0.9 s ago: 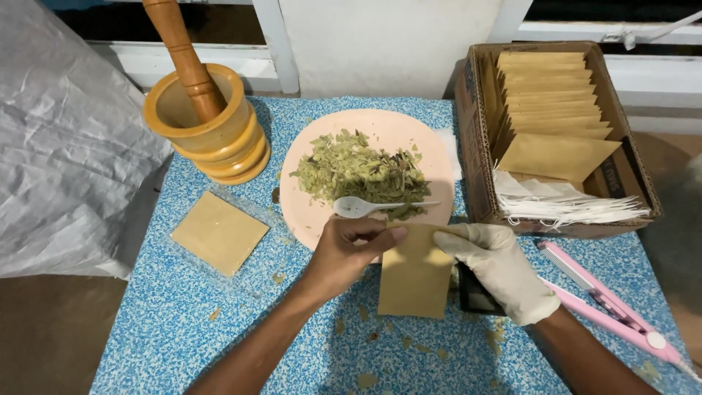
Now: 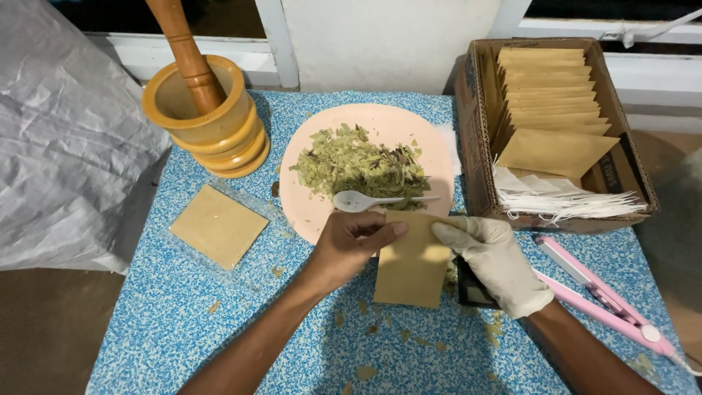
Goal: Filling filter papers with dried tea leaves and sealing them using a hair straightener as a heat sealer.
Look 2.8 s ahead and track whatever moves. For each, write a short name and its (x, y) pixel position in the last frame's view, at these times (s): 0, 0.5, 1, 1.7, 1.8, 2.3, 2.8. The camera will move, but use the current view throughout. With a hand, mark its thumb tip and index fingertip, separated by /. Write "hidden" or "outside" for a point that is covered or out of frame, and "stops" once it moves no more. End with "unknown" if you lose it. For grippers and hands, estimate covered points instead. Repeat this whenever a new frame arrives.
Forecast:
pink hair straightener: (602, 298) (602, 298) (602, 298) (602, 298) (597, 299) (600, 305) (571, 311)
left hand: (400, 229)/(399, 244) (403, 225)/(403, 239) (400, 226)/(404, 232) (397, 222)/(401, 226) (397, 224)/(402, 226) (398, 226)/(405, 231) (399, 230)/(408, 230)
right hand: (425, 226)/(423, 219) (426, 220)/(425, 217) (435, 236)/(429, 224) (545, 308)/(582, 251) (545, 304)/(579, 250) (548, 299)/(567, 251) (511, 298)/(518, 235)

